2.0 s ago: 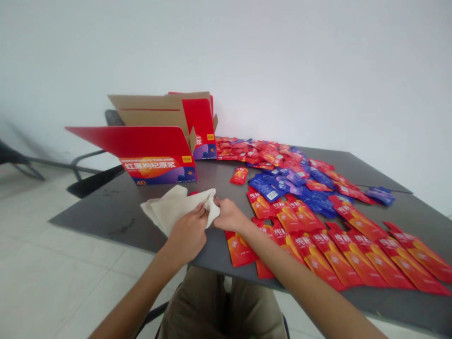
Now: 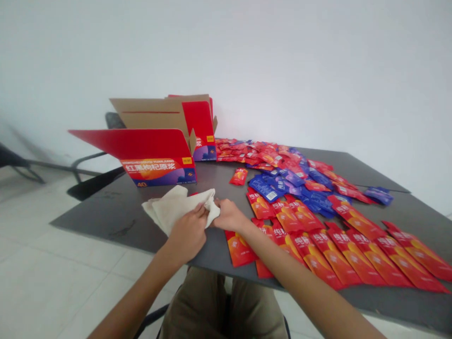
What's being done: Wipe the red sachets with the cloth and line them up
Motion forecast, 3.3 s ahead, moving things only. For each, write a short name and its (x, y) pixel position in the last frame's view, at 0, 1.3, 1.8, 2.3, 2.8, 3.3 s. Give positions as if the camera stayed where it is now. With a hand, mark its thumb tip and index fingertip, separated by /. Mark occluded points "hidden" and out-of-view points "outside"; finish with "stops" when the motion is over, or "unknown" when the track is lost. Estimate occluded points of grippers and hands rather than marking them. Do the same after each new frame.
white cloth: (177, 208) (176, 199) (175, 197) (177, 200) (178, 209) (175, 197)
red sachet: hidden (212, 215) (210, 212) (212, 215) (197, 195) (213, 210)

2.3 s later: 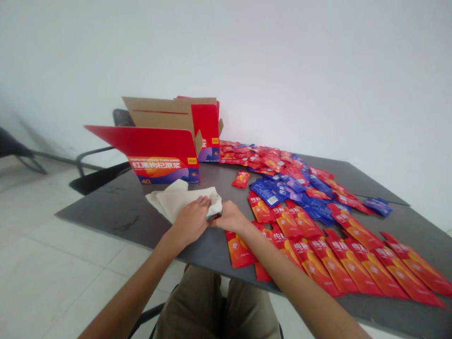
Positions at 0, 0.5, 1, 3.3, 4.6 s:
white cloth: (180, 200) (181, 208) (179, 197) (153, 209) (153, 209)
red sachet: (214, 217) (199, 196) (213, 211) (345, 242) (345, 242)
left hand: (202, 215)/(212, 201) (203, 219)/(214, 204) (203, 212)/(211, 200) (159, 232)/(177, 211) (157, 235)/(177, 213)
right hand: (209, 225)/(209, 218) (211, 224)/(210, 217) (209, 223)/(211, 217) (340, 214)/(339, 209) (258, 163)/(257, 159)

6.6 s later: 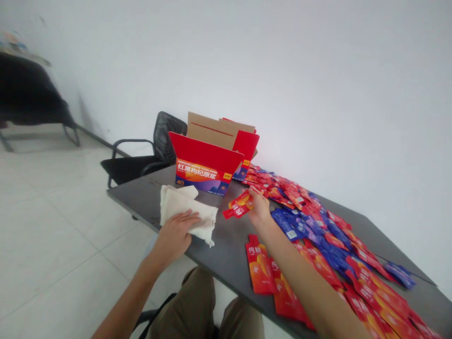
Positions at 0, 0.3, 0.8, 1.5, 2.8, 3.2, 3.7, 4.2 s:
white cloth: (187, 210) (187, 210) (187, 210) (187, 210) (206, 218) (209, 224) (208, 224) (208, 219)
red sachet: (239, 204) (238, 215) (233, 233) (225, 233) (224, 244) (230, 225) (231, 223) (225, 245)
left hand: (183, 235)/(203, 220) (183, 235)/(204, 220) (183, 235)/(203, 220) (182, 235)/(200, 220) (216, 238)/(232, 231) (215, 248)/(235, 239) (214, 245)/(235, 236) (217, 242)/(236, 234)
right hand: (249, 188)/(251, 186) (252, 202)/(254, 199) (248, 233)/(246, 222) (227, 235)/(230, 240) (226, 256)/(224, 231) (225, 258)/(227, 236) (226, 257)/(225, 234) (226, 257)/(224, 232)

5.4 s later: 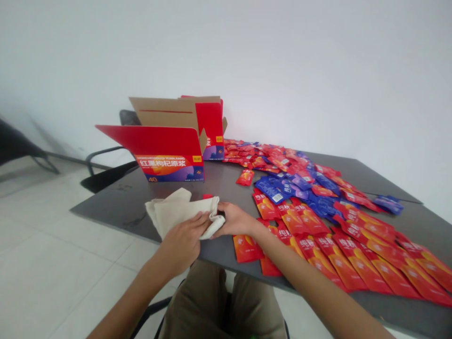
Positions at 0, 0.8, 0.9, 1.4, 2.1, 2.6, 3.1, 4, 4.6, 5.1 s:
white cloth: (182, 213) (183, 213) (181, 210) (182, 205) (180, 215) (181, 210) (182, 203) (182, 202) (181, 214) (180, 214)
red sachet: (210, 202) (211, 202) (209, 200) (210, 226) (209, 201) (210, 200) (211, 224) (211, 223) (209, 201) (210, 201)

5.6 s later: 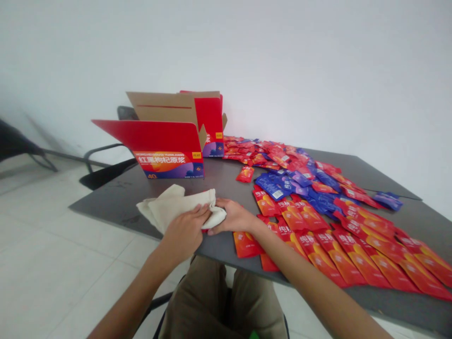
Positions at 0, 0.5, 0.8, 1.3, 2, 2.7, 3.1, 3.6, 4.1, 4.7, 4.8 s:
white cloth: (178, 209) (180, 203) (176, 209) (179, 202) (176, 211) (174, 212) (174, 213) (175, 213) (177, 209) (178, 207) (173, 217)
red sachet: (209, 210) (210, 222) (215, 209) (210, 222) (209, 198) (213, 211) (213, 212) (208, 200) (206, 225) (204, 228) (211, 208)

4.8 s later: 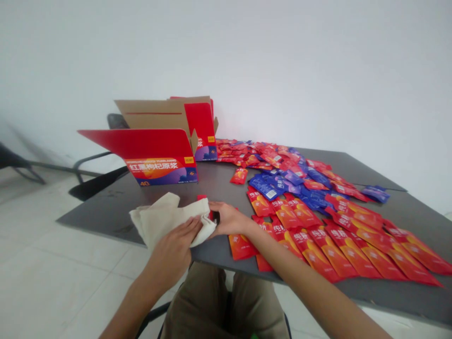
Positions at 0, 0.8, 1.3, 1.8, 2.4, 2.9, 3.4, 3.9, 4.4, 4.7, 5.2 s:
white cloth: (169, 220) (167, 222) (171, 214) (174, 208) (171, 215) (167, 218) (172, 210) (173, 206) (171, 211) stops
red sachet: (208, 209) (207, 209) (211, 209) (205, 226) (210, 213) (208, 209) (203, 228) (205, 224) (202, 229) (206, 225) (203, 227)
left hand: (187, 236)/(205, 215) (185, 236)/(202, 217) (188, 233)/(204, 214) (189, 230)/(204, 211) (186, 233)/(203, 214) (186, 236)/(202, 216) (189, 230)/(204, 211) (189, 226)/(203, 208) (186, 232)/(202, 212) stops

